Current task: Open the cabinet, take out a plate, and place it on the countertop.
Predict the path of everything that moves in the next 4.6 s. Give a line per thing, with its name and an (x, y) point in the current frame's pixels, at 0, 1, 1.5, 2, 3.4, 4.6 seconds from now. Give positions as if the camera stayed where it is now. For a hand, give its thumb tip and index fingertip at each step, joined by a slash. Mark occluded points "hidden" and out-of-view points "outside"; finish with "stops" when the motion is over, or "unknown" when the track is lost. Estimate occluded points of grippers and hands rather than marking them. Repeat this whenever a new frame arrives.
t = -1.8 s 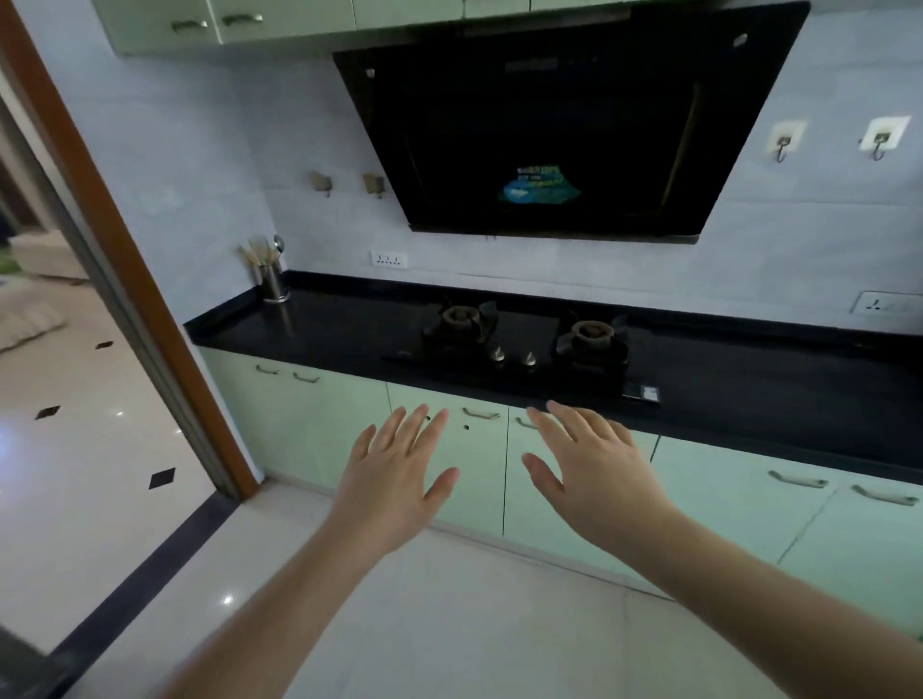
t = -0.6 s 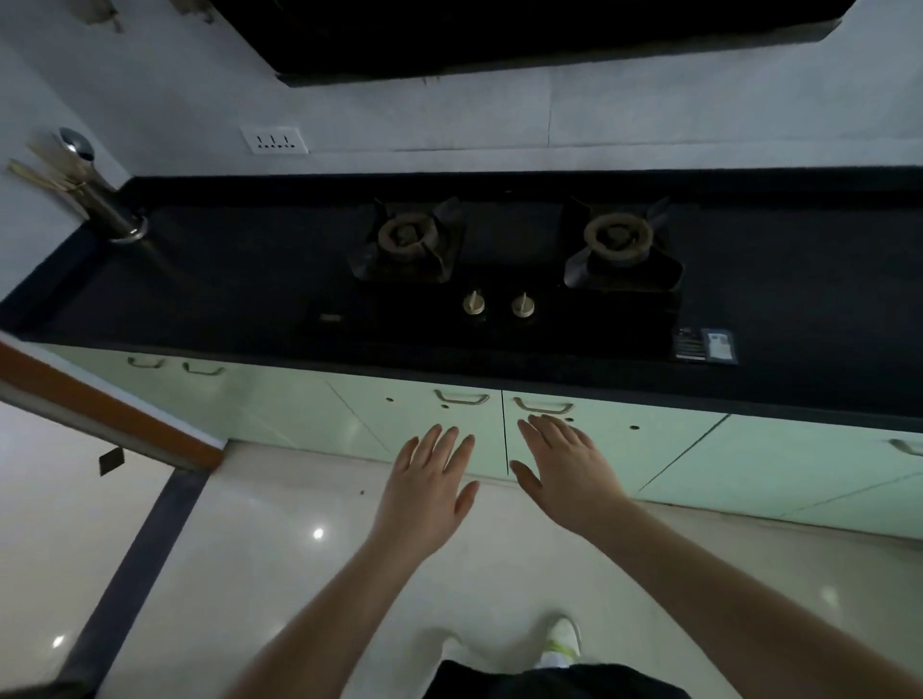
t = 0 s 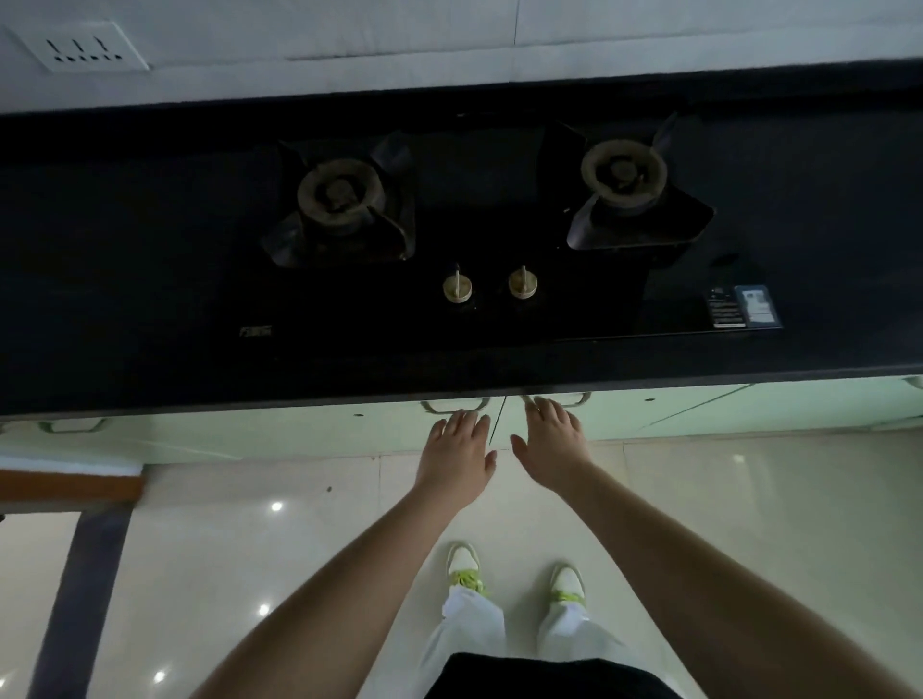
light green cabinet door: (411, 429) (375, 460) (363, 484) (348, 490) (289, 512) (364, 455)
light green cabinet door: (613, 414) (635, 443) (660, 467) (698, 471) (707, 462) (707, 462)
left hand: (493, 449)/(482, 411) (473, 553)/(447, 526) (423, 597)/(368, 563) (387, 632)/(389, 600) outside (497, 529)/(484, 473)
right hand: (511, 434)/(530, 397) (555, 541)/(580, 513) (701, 630)/(703, 561) (784, 685)/(777, 630) outside/(487, 674) (548, 516)/(564, 458)

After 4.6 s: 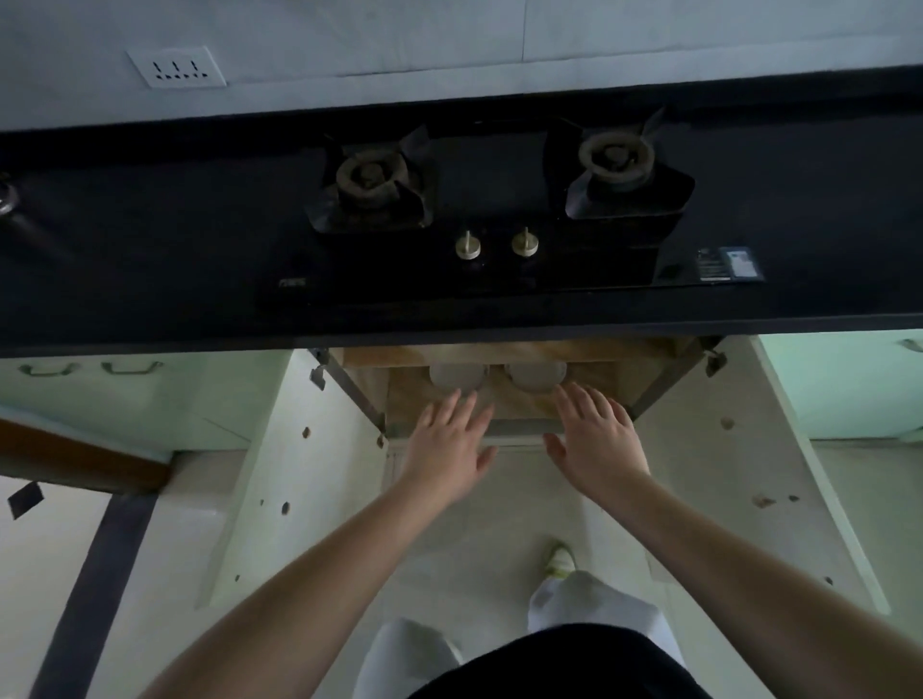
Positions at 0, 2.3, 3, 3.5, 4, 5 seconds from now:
white plate with cartoon rim: hidden (535, 322) (541, 336) (532, 359) (525, 444) (603, 609)
left hand: (496, 441)/(486, 398) (508, 321)/(505, 309) (505, 333)/(504, 315) (489, 362)/(488, 345) (463, 465)/(477, 429) (462, 677)/(451, 577)
right hand: (543, 428)/(559, 380) (585, 321)/(588, 309) (582, 338)/(581, 331) (579, 366)/(574, 353) (595, 459)/(585, 437) (729, 554)/(690, 499)

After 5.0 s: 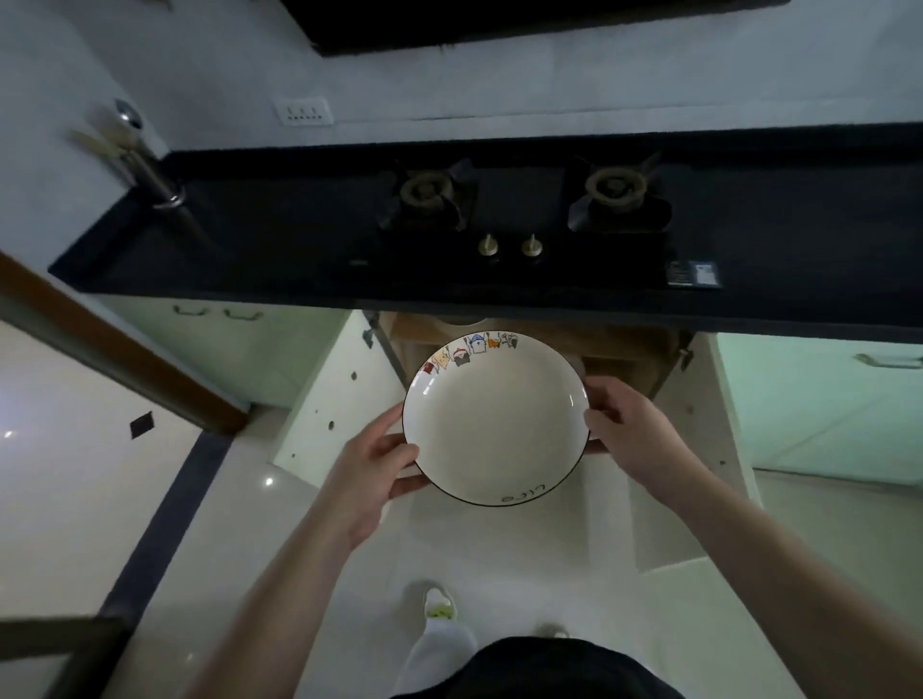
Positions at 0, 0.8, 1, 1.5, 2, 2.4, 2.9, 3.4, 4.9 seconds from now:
white plate with cartoon rim: (496, 419) (101, 503) (13, 470) outside outside outside (93, 207) (144, 226) (154, 224)
left hand: (416, 454)/(419, 404) (2, 583)/outside outside outside outside outside (48, 218)/(47, 203) (109, 234)/(114, 229) (124, 207)/(132, 195)
right hand: (587, 414)/(573, 386) (213, 453)/(182, 438) (132, 419)/(94, 411) (28, 288)/outside outside (31, 237)/(12, 220) (147, 214)/(139, 198) (174, 225)/(189, 218) (180, 227)/(199, 227)

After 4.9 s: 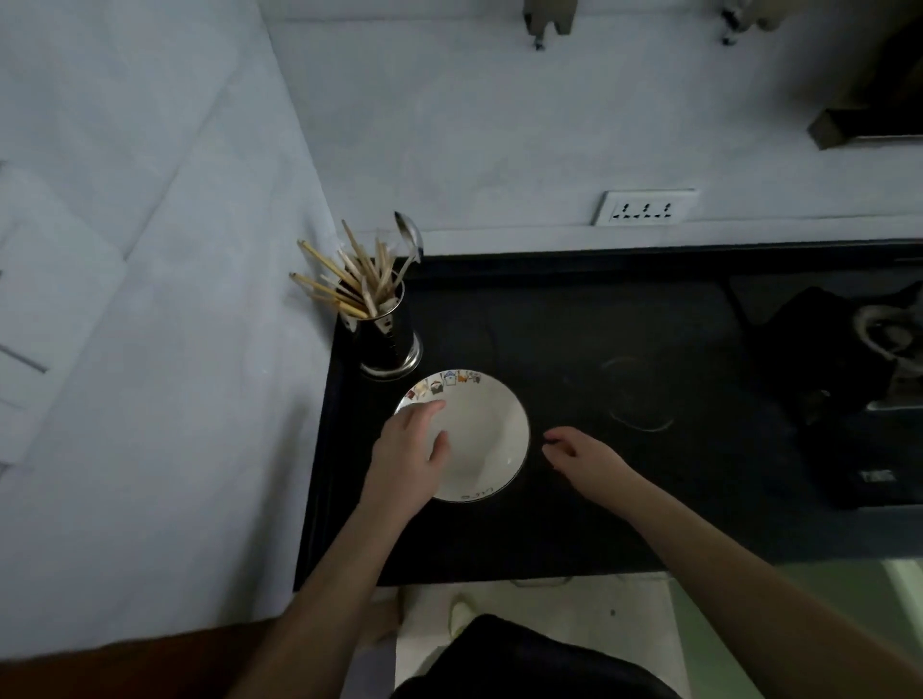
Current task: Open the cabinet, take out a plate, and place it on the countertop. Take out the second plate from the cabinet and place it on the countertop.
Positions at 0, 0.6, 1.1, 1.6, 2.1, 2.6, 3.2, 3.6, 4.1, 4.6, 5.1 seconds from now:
left hand: (444, 432)/(440, 400) (849, 621)/(841, 535) outside outside unknown
right hand: (542, 448)/(544, 431) outside outside outside unknown

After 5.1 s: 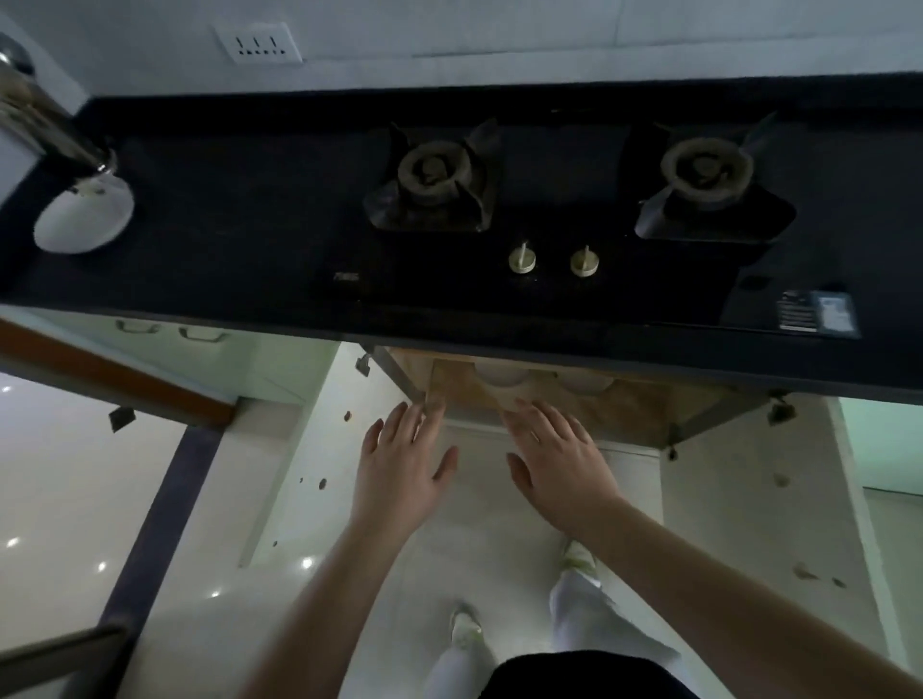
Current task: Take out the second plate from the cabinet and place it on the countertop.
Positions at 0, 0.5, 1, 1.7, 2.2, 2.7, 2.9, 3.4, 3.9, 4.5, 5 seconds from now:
white plate with cartoon rim: (477, 328) (477, 328) (477, 328) (477, 328) (482, 306) (482, 321) (482, 345) (460, 438) (394, 504) (296, 561) outside
left hand: (450, 451)/(433, 410) (449, 423)/(436, 397) (473, 392)/(462, 371) (460, 331)/(451, 311) (451, 314)/(449, 310) (448, 335)/(446, 324) (445, 358)/(441, 341) (414, 463)/(415, 439) (315, 535)/(307, 501) (106, 649)/(91, 592) outside
right hand: (511, 455)/(511, 414) (491, 439)/(493, 408) (500, 388)/(502, 363) (505, 331)/(512, 308) (524, 295)/(528, 288) (525, 312)/(520, 302) (524, 342)/(523, 336) (515, 448)/(511, 430) (493, 496)/(484, 455) (464, 478)/(440, 448) outside

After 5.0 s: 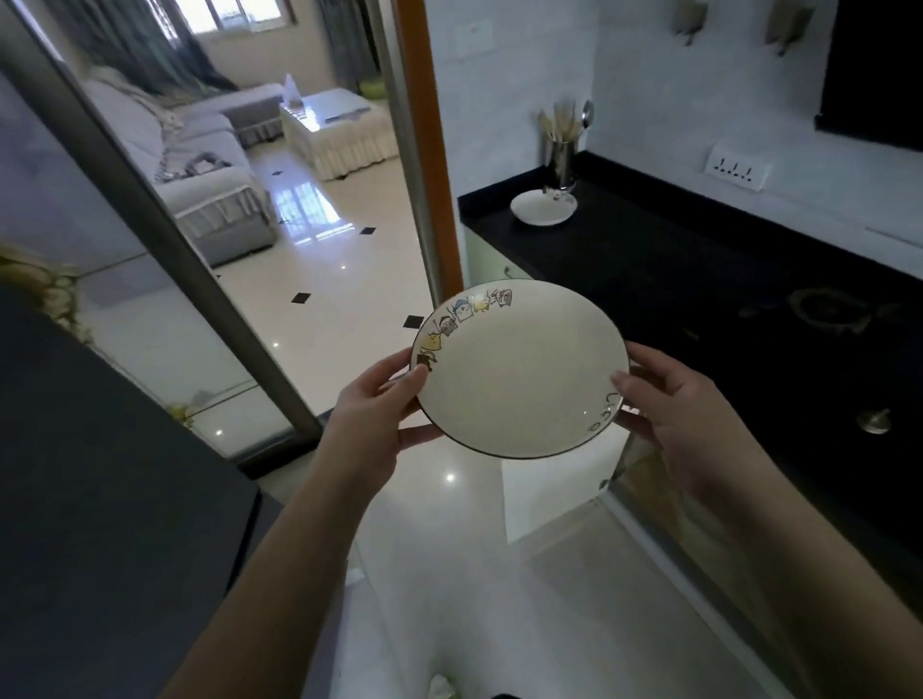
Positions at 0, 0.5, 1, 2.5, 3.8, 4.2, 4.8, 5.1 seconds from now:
white plate with cartoon rim: (519, 369) (360, 318) (401, 247) (563, 183) (616, 253) (618, 255) stops
left hand: (422, 370)/(425, 351) (281, 322)/(294, 310) (341, 251)/(351, 245) (531, 169)/(542, 162) (589, 232)/(596, 232) (591, 233)/(596, 234) (592, 235)/(598, 233) (588, 214)/(593, 214)
right hand: (610, 375)/(600, 345) (434, 320)/(419, 296) (458, 255)/(448, 226) (596, 198)/(602, 182) (640, 261)/(655, 261) (643, 264)/(655, 259) (642, 269)/(656, 267) (649, 275)/(656, 277)

